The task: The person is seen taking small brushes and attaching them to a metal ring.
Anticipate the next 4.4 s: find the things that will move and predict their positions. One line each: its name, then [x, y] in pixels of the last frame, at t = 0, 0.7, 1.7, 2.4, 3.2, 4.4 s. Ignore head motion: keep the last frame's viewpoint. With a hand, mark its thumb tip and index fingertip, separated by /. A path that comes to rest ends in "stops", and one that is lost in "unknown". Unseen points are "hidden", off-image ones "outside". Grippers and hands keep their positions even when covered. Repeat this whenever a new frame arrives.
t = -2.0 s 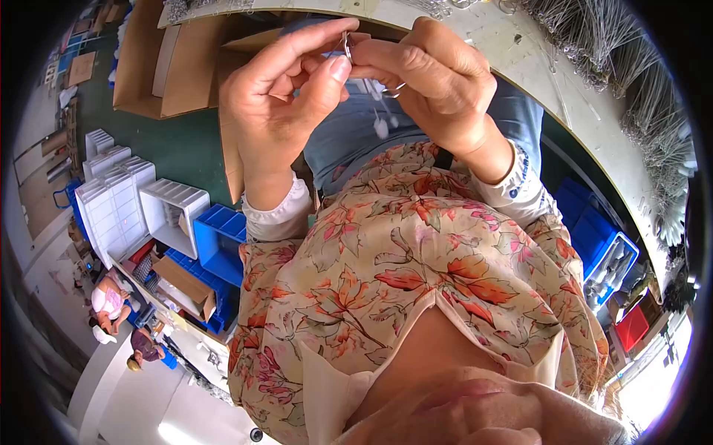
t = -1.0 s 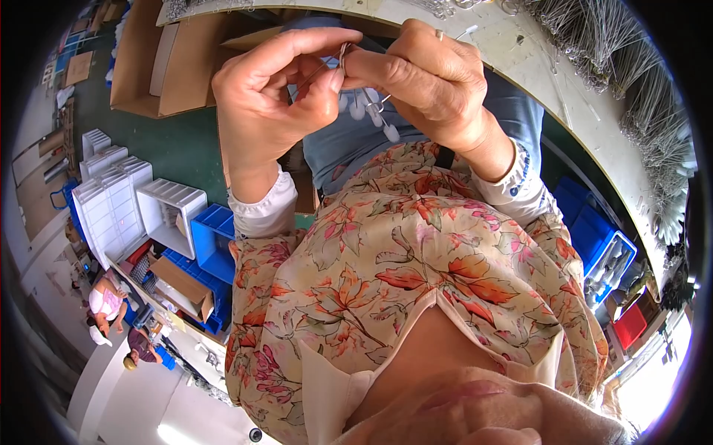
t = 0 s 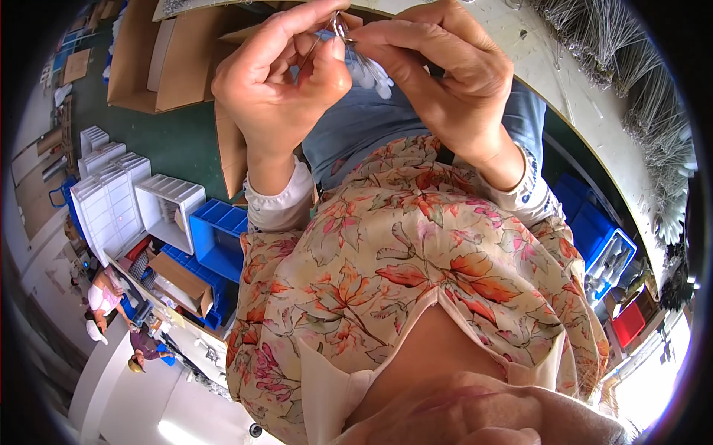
bunch of small white brushes on a metal ring: [356, 56] [384, 57] [372, 55] [377, 91] [415, 66] [542, 119]
left hand: [329, 36]/[329, 1] [351, 53]/[350, 25] [308, 47]/[334, 55] [351, 77]/[371, 100] [392, 61]/[389, 68] [455, 42]/[460, 35]
right hand: [368, 50]/[365, 29] [378, 62]/[378, 50] [360, 68]/[367, 45] [401, 109]/[395, 91] [427, 96]/[422, 77] [560, 72]/[525, 78]

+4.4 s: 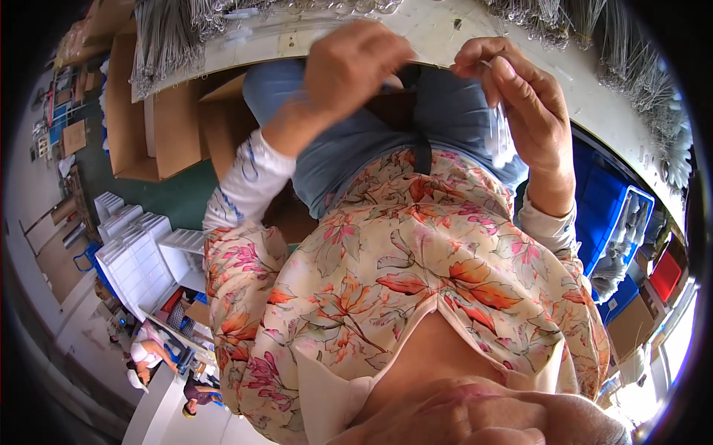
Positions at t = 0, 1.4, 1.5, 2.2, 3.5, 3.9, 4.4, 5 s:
bunch of small white brushes on a metal ring: [497, 117] [303, 188] [304, 185] hidden hidden hidden hidden hidden
bunch of small white brushes on a metal ring: hidden hidden hidden hidden hidden hidden [198, 98] [223, 117]
left hand: [405, 63]/[406, 55] [313, 192]/[311, 191] [315, 188]/[312, 187] outside unknown
right hand: [500, 62]/[471, 80] [336, 102]/[331, 112] [337, 102]/[332, 112] [341, 22]/[326, 41] unknown

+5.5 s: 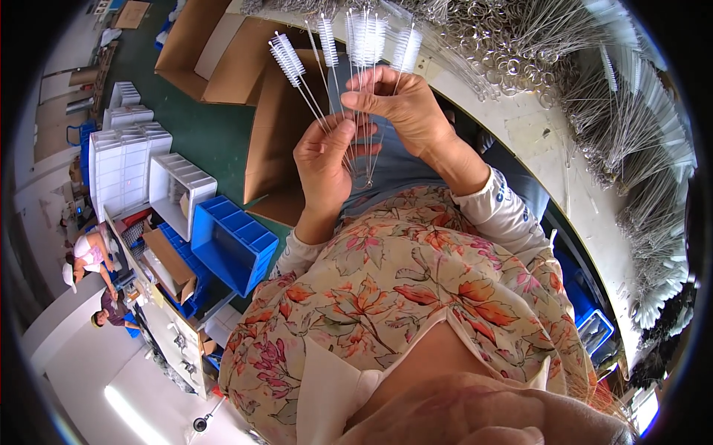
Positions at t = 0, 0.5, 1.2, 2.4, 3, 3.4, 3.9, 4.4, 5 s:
bunch of small white brushes on a metal ring: [352, 83] [342, 86] [288, 102] [242, 131] [415, 152] [407, 131] [355, 106] [383, 143] [367, 133]
left hand: [342, 122]/[352, 116] [344, 124]/[342, 115] [317, 120]/[318, 114] [190, 143]/[190, 141] [366, 129]/[367, 126] [387, 123]/[383, 113] [326, 105]/[323, 98] [342, 105]/[343, 93] [343, 86]/[355, 81]
right hand: [351, 98]/[354, 86] [352, 103]/[353, 89] [353, 97]/[357, 88] [558, 129]/[562, 133] [599, 152]/[606, 145] [401, 147]/[405, 129] [423, 117]/[400, 119] [361, 123]/[359, 114] [400, 106]/[386, 78]

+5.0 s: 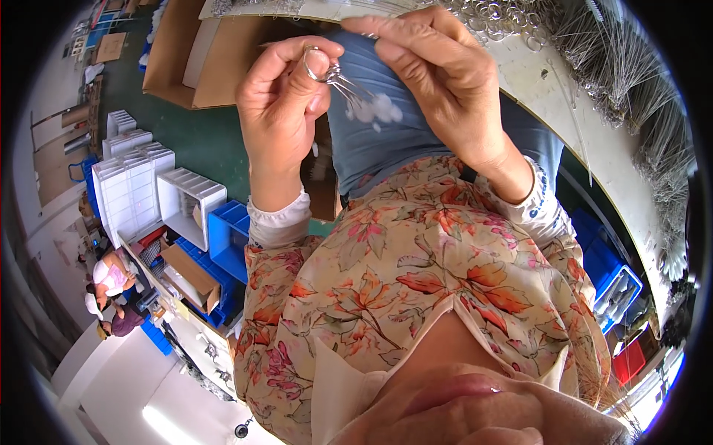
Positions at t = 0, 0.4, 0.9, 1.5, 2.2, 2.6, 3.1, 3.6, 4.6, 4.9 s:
bunch of small white brushes on a metal ring: [352, 91] [366, 73] [366, 97] [388, 97] [355, 78] [467, 91] [522, 142] [504, 141] [376, 71] [287, 150]
left hand: [316, 48]/[329, 43] [344, 51]/[341, 46] [338, 50]/[338, 47] [376, 78]/[377, 57] [298, 67]/[325, 66] [315, 83]/[331, 89] [410, 81]/[413, 94] [509, 147]/[491, 161] [375, 97]/[376, 82] [299, 139]/[303, 138]
right hand: [380, 57]/[357, 30] [382, 66]/[363, 48] [384, 80]/[375, 68] [385, 65]/[384, 59] [366, 78]/[372, 68] [358, 93]/[358, 81] [437, 103]/[431, 86] [500, 156]/[500, 153] [455, 19]/[424, 47] [413, 79]/[396, 81]

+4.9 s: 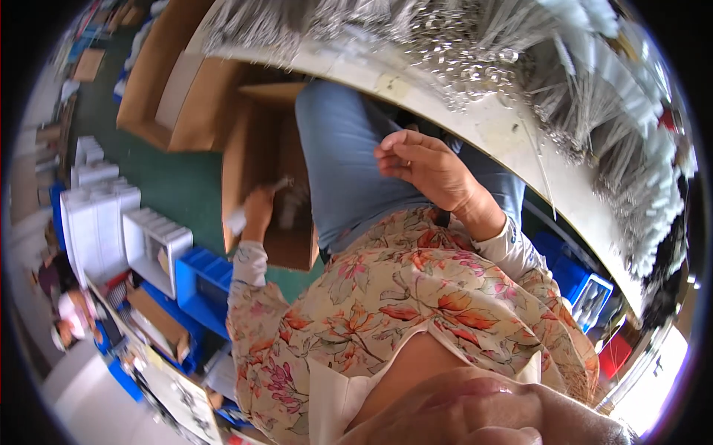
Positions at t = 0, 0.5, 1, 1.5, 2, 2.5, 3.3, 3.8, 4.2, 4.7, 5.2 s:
bunch of small white brushes on a metal ring: hidden hidden hidden hidden hidden hidden [285, 156] [311, 157] [313, 153] [310, 153] [304, 159]
left hand: [270, 192]/[274, 190] [285, 133]/[285, 129] [464, 54]/[458, 44] [458, 52]/[457, 46] unknown
right hand: [404, 143]/[387, 145] [426, 122]/[411, 121] [509, 108]/[496, 100] [521, 45]/[517, 36] [513, 21]/[505, 11] [511, 90]/[425, 134] [284, 217]/[275, 212] [301, 174]/[291, 167] [308, 167]/[300, 160] [310, 164]/[304, 156] [315, 163]/[302, 150]

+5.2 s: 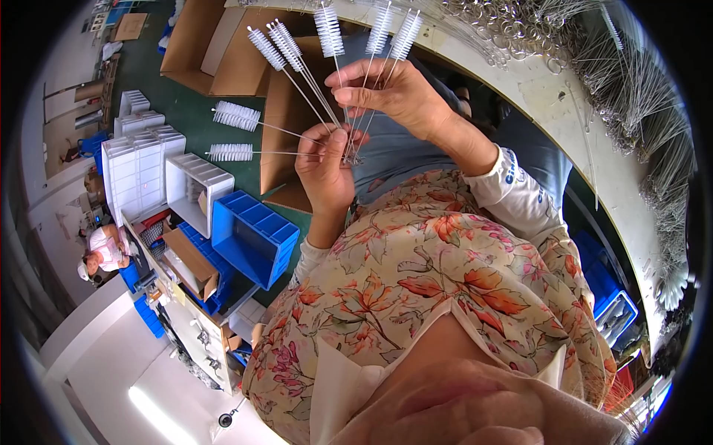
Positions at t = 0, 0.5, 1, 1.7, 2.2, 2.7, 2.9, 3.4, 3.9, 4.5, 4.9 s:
bunch of small white brushes on a metal ring: [332, 95] [322, 99] [317, 107] [282, 113] [221, 127] [249, 130] [307, 174] [332, 130] [366, 141] [353, 97] [357, 96]
left hand: [336, 133]/[336, 126] [325, 134]/[324, 127] [346, 132]/[366, 128] [236, 132]/[250, 122] [180, 145]/[188, 147] [185, 160]/[187, 151] [278, 178]/[274, 172] [309, 133]/[308, 123] [326, 106]/[328, 95] [316, 75]/[321, 64] [323, 69]/[326, 55]
right hand: [339, 97]/[330, 85] [355, 100]/[341, 86] [352, 82]/[349, 73] [351, 156]/[324, 147] [572, 101]/[573, 95] [550, 109]/[546, 103] [387, 143]/[373, 113] [337, 141]/[332, 135] [353, 123]/[349, 114] [371, 80]/[339, 54] [368, 89]/[345, 71]

